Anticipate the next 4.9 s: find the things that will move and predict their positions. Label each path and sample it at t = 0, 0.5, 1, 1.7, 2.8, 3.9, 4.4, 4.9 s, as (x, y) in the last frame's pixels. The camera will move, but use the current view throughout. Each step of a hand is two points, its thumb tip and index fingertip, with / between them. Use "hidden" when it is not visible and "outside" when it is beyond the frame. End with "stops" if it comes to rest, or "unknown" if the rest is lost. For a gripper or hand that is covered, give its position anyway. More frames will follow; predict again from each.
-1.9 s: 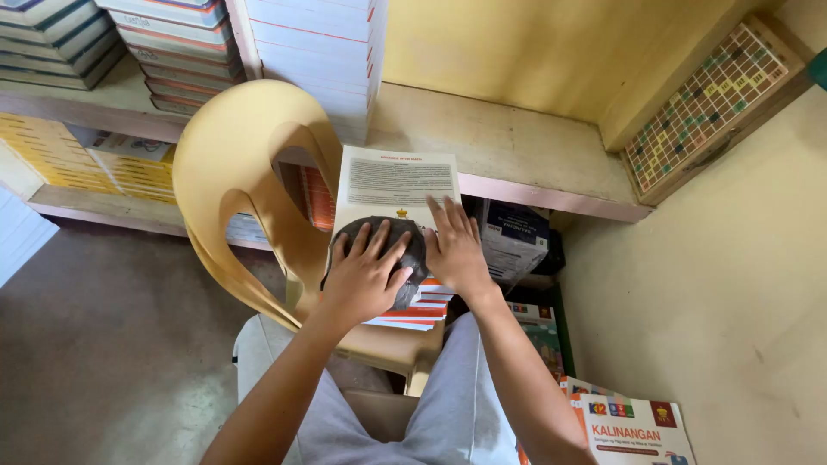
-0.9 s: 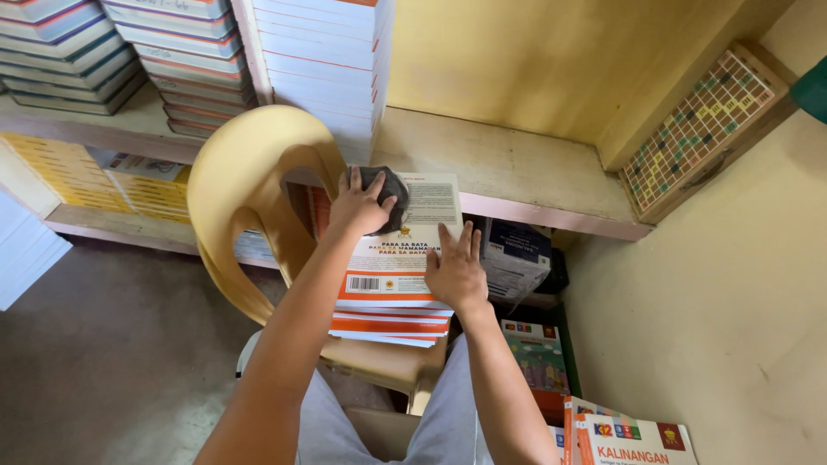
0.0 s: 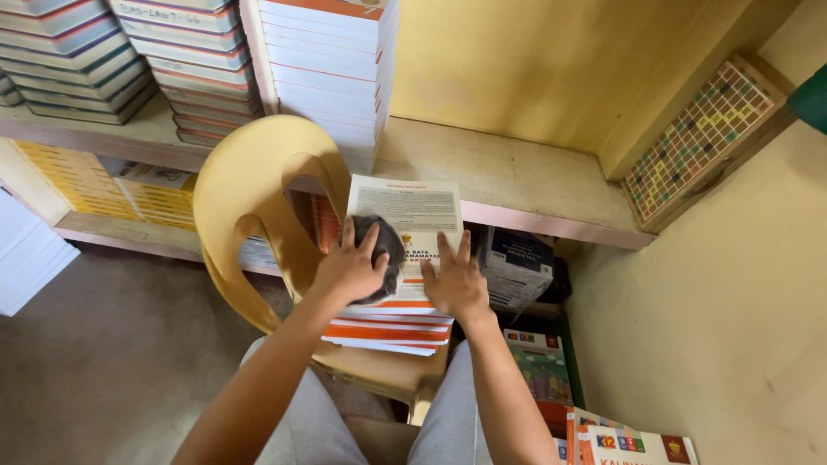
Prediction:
dark gray cleaning cloth: (373, 258) (378, 199) (373, 227) (362, 287) (441, 204) (363, 255) (352, 299) (414, 296)
left hand: (387, 258)/(374, 229) (392, 191)/(380, 174) (386, 233)/(379, 205) (378, 294)/(368, 258) (462, 197)/(454, 181) (370, 260)/(361, 228) (378, 308)/(374, 276) (462, 336)/(452, 280)
right hand: (425, 264)/(443, 238) (427, 266)/(442, 238) (425, 266)/(440, 240) (424, 266)/(439, 240) (425, 268)/(440, 240) (428, 266)/(441, 239) (425, 261)/(441, 239) (477, 234)/(455, 223)

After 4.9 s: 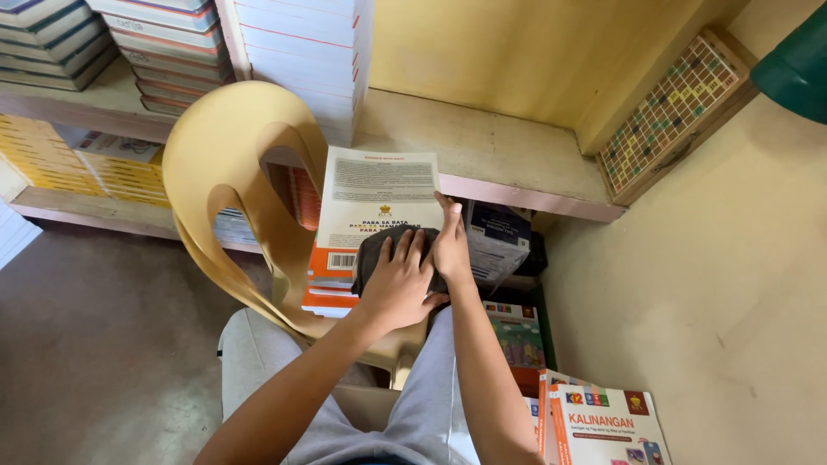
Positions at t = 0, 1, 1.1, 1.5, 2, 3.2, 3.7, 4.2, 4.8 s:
dark gray cleaning cloth: (397, 262) (352, 207) (353, 193) (356, 171) (348, 189) hidden hidden (369, 192) (369, 192)
Advance with Math textbook: (380, 217) (380, 217) (380, 217) (385, 215) (467, 216) (359, 226) (368, 200) (440, 82) (420, 113)
left hand: (443, 300)/(433, 246) (363, 203)/(361, 180) (365, 187)/(362, 165) (366, 164)/(364, 146) (371, 186)/(364, 166) (324, 240)/(307, 211) (328, 239)/(306, 189) (400, 113)/(381, 60) (388, 131)/(376, 106)
right hand: (458, 199)/(436, 190) (407, 231)/(439, 195) (407, 231)/(445, 195) (411, 238)/(432, 223) (515, 226)/(523, 202) (383, 256)/(404, 223) (422, 237)/(435, 210) (487, 145)/(510, 129) (457, 132)/(468, 111)

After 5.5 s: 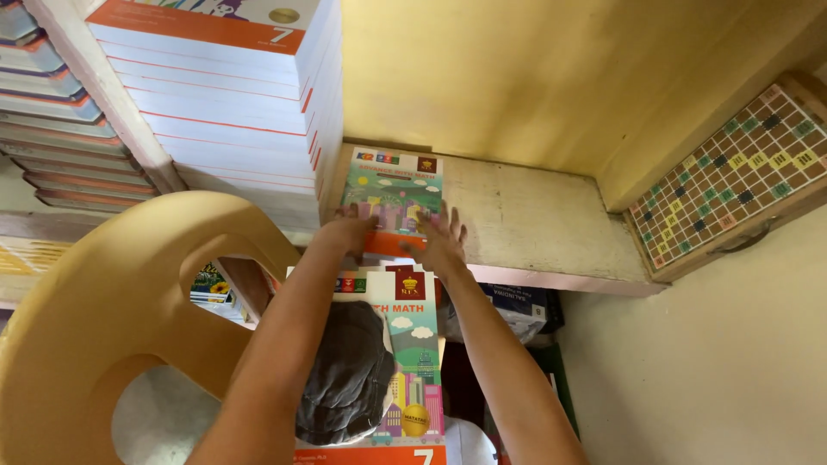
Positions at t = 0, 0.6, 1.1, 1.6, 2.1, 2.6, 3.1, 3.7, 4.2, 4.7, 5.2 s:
dark gray cleaning cloth: (342, 372) (342, 372) (342, 372) (342, 372) (342, 372) (342, 372) (347, 432) outside (352, 345) (433, 337) (368, 334)
Advance with Math textbook: (393, 200) (394, 201) (394, 194) (394, 199) (394, 200) (394, 197) (410, 212) stops
left hand: (359, 268)/(378, 218) (346, 251)/(377, 218) (343, 246)/(374, 212) (346, 248)/(375, 215) (345, 249)/(376, 217) (360, 238)/(381, 204) (404, 381)/(396, 333) outside/(387, 413) (375, 313)/(369, 276) (459, 309)/(456, 271) (396, 303)/(392, 269)
right hand: (400, 247)/(418, 214) (400, 262)/(400, 225) (404, 257)/(401, 219) (404, 258)/(400, 222) (402, 258)/(399, 222) (400, 249)/(405, 209) (438, 329)/(450, 293) (412, 412)/(425, 368) (421, 421)/(424, 377) (441, 425)/(448, 368) (450, 438)/(464, 378)

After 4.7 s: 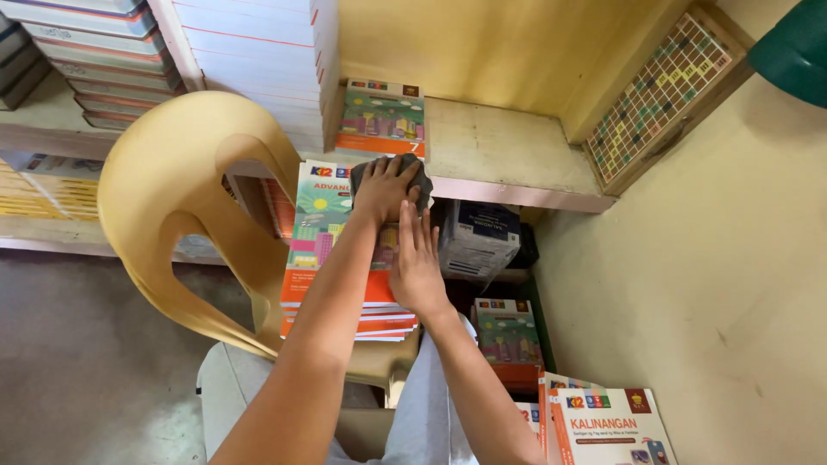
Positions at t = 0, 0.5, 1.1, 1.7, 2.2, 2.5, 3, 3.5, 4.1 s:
dark gray cleaning cloth: (393, 186) (344, 186) (324, 274) (317, 206) (316, 249) (322, 270) (394, 270) (403, 193) (320, 186)
left hand: (418, 186)/(417, 162) (368, 184)/(365, 162) (355, 283)/(355, 242) (338, 208)/(335, 181) (340, 255)/(341, 217) (352, 277)/(352, 239) (422, 278)/(425, 244) (424, 189)/(423, 177) (324, 174)/(308, 165)
right hand: (400, 252)/(403, 201) (404, 248)/(413, 202) (404, 251)/(416, 207) (400, 254)/(410, 209) (431, 249)/(442, 210) (462, 242)/(452, 217) (481, 259)/(469, 231) (409, 257)/(439, 229) (412, 258)/(433, 224)

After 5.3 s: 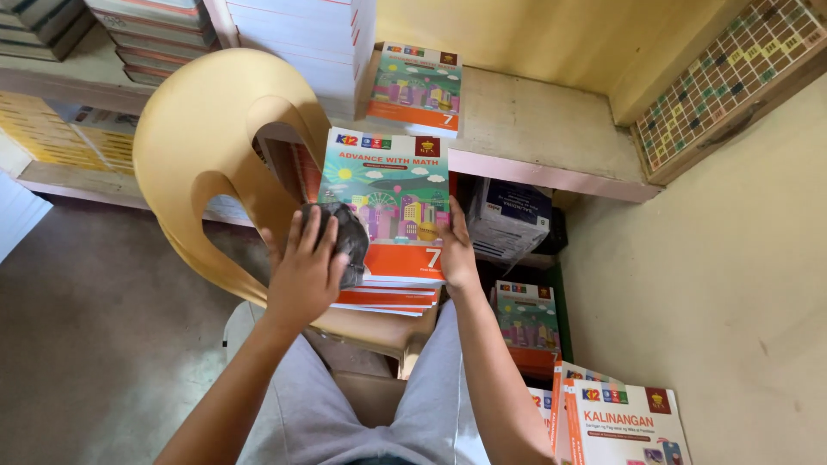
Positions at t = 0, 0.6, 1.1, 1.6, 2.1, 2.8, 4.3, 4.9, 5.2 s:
dark gray cleaning cloth: (332, 245) (418, 259) (321, 251) (327, 257) (326, 254) (293, 250) (357, 144) (421, 155) (337, 151)
Advance with Math textbook: (384, 203) (384, 203) (384, 203) (382, 199) (479, 195) (406, 211) (387, 208) stops
left hand: (344, 255)/(335, 220) (448, 282)/(459, 246) (338, 280)/(352, 243) (329, 263)/(338, 232) (326, 252)/(331, 226) (280, 235)/(294, 222) (368, 126)/(359, 138) (434, 131)/(422, 140) (346, 129)/(338, 139)
right hand: (441, 224)/(449, 196) (445, 225)/(446, 200) (444, 223)/(450, 200) (430, 227)/(440, 200) (535, 200)/(535, 165) (342, 226)/(343, 193) (447, 239)/(465, 189) (443, 238)/(456, 194) (442, 236)/(451, 200)

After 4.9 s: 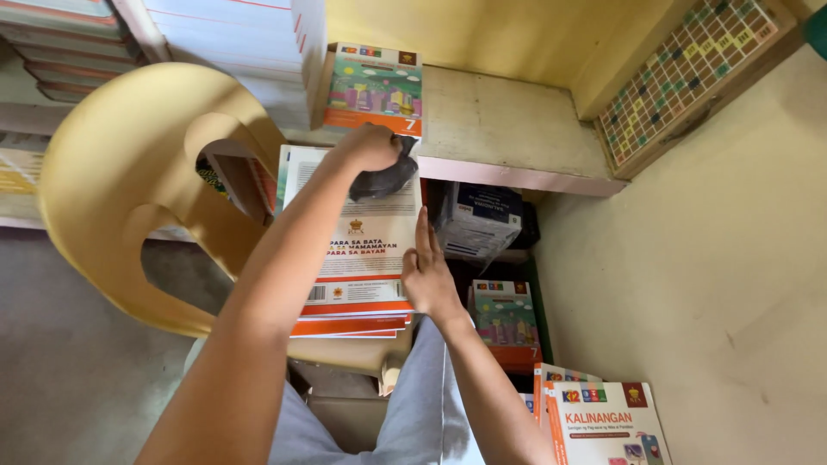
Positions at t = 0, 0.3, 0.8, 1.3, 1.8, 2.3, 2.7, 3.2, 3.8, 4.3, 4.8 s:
dark gray cleaning cloth: (385, 168) (295, 169) (283, 306) (373, 287) (383, 283) (328, 174) (399, 170) (365, 269) (385, 192) (328, 180) (360, 181)
left hand: (397, 143)/(385, 152) (302, 146)/(295, 156) (275, 309)/(294, 276) (405, 309)/(422, 283) (416, 286)/(408, 249) (362, 165)/(348, 144) (427, 167)/(420, 141) (392, 278)/(406, 240) (413, 191)/(414, 165) (355, 178)/(356, 150) (389, 175)/(393, 151)
right hand: (412, 257)/(422, 209) (411, 253)/(418, 215) (414, 246)/(417, 209) (438, 220)/(415, 207) (441, 222)/(415, 213) (424, 244)/(415, 213) (424, 241)/(423, 210) (439, 227)/(428, 209) (406, 242)/(423, 216) (390, 256)/(435, 214) (355, 357)/(374, 292)

